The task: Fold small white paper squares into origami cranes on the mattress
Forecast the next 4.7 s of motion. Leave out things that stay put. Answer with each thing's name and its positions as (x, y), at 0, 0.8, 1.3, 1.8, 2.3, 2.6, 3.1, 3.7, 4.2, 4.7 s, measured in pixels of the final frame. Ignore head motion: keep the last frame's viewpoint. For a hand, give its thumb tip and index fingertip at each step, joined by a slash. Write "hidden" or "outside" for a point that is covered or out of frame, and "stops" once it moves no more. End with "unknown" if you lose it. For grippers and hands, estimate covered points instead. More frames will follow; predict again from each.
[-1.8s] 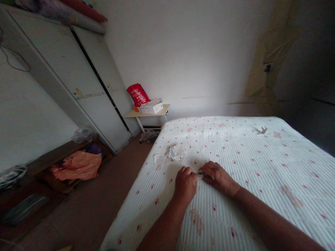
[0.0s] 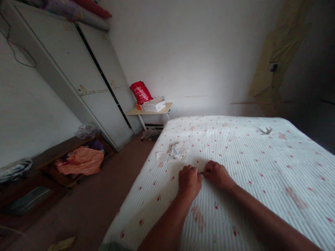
left hand: (198, 174)/(197, 176) (197, 174)/(197, 175) (198, 173)/(197, 174) (198, 173)/(197, 174) (197, 174)/(197, 174) (197, 173)/(197, 175) (196, 174)/(197, 175) (196, 174)/(197, 175) (196, 176)/(197, 172) (197, 176)/(198, 168)
right hand: (208, 172)/(206, 176) (207, 173)/(206, 173) (208, 173)/(205, 173) (209, 172)/(206, 172) (204, 173)/(204, 171) (208, 173)/(204, 171) (209, 172)/(205, 170) (210, 173)/(205, 169) (210, 175)/(204, 172) (208, 174)/(205, 174)

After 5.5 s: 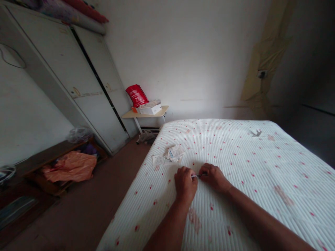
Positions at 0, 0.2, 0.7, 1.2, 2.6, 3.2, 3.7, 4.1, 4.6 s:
small folded white paper: (196, 176) (193, 174) (193, 169) (193, 169) (194, 169) stops

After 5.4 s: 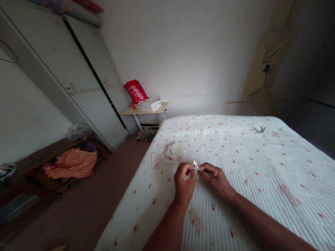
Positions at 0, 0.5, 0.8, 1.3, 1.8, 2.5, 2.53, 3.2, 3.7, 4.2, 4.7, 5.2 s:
small folded white paper: (196, 166) (197, 166) (198, 166) (199, 166) (197, 166) (197, 166) (197, 166) (197, 168) (200, 171) (204, 171) (203, 172) (202, 176)
left hand: (193, 172)/(193, 172) (194, 172)/(195, 172) (195, 173)/(196, 174) (195, 174)/(198, 173) (193, 172)/(197, 173) (195, 174)/(198, 173) (195, 174)/(198, 173) (193, 174)/(196, 176) (197, 179)/(198, 179) (199, 178)/(200, 179) (195, 180)/(198, 180) (196, 180)/(200, 180)
right hand: (200, 172)/(200, 175) (201, 171)/(201, 173) (201, 171)/(201, 173) (201, 169)/(203, 174) (201, 171)/(198, 174) (202, 171)/(198, 174) (203, 171)/(198, 173) (207, 177)/(197, 176) (201, 177)/(199, 173) stops

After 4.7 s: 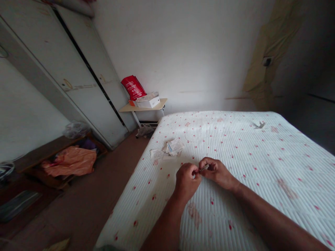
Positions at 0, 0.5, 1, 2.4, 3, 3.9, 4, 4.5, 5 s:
small folded white paper: (202, 168) (201, 171) (201, 170) (194, 160) (196, 164) (200, 165) (202, 166) (203, 169) (204, 170)
left hand: (194, 175)/(198, 175) (195, 176)/(199, 176) (195, 174)/(198, 172) (193, 165)/(193, 166) (196, 166)/(196, 167) (193, 169)/(197, 171) (194, 170)/(198, 171) (199, 171)/(204, 173) (198, 172)/(203, 174)
right hand: (200, 172)/(201, 170) (203, 173)/(204, 173) (204, 170)/(204, 170) (202, 163)/(201, 160) (198, 164)/(200, 168) (205, 168)/(200, 162) (203, 169)/(199, 166) (205, 169)/(204, 172) (209, 169)/(209, 168)

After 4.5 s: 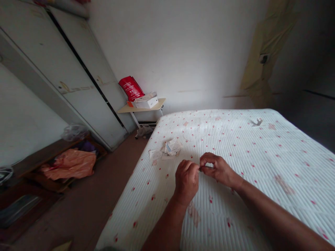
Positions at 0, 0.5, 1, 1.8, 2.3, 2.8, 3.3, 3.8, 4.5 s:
small folded white paper: (200, 168) (202, 169) (196, 162) (198, 164) (198, 162) (197, 161) (198, 164) (199, 162) (204, 168)
left hand: (197, 170)/(202, 172) (196, 171)/(200, 173) (195, 165)/(194, 167) (196, 169)/(195, 169) (197, 169)/(195, 170) (193, 170)/(196, 170) (197, 175)/(199, 169) (197, 170)/(196, 170) (200, 174)/(198, 175)

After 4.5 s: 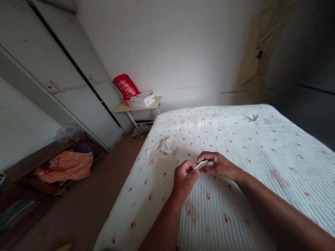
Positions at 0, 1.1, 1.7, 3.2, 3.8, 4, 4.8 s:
small folded white paper: (200, 165) (193, 167) (192, 166) (192, 164) (188, 163) (189, 164) (199, 169)
left hand: (197, 172)/(195, 173) (196, 170)/(194, 172) (195, 167)/(194, 170) (196, 167)/(192, 164) (194, 166)/(193, 166) (194, 166)/(194, 167) (192, 170)/(194, 177)
right hand: (202, 170)/(199, 166) (200, 166)/(201, 166) (199, 168)/(200, 167) (197, 162)/(196, 166) (195, 162)/(196, 167) (195, 163)/(196, 168) (204, 168)/(205, 172)

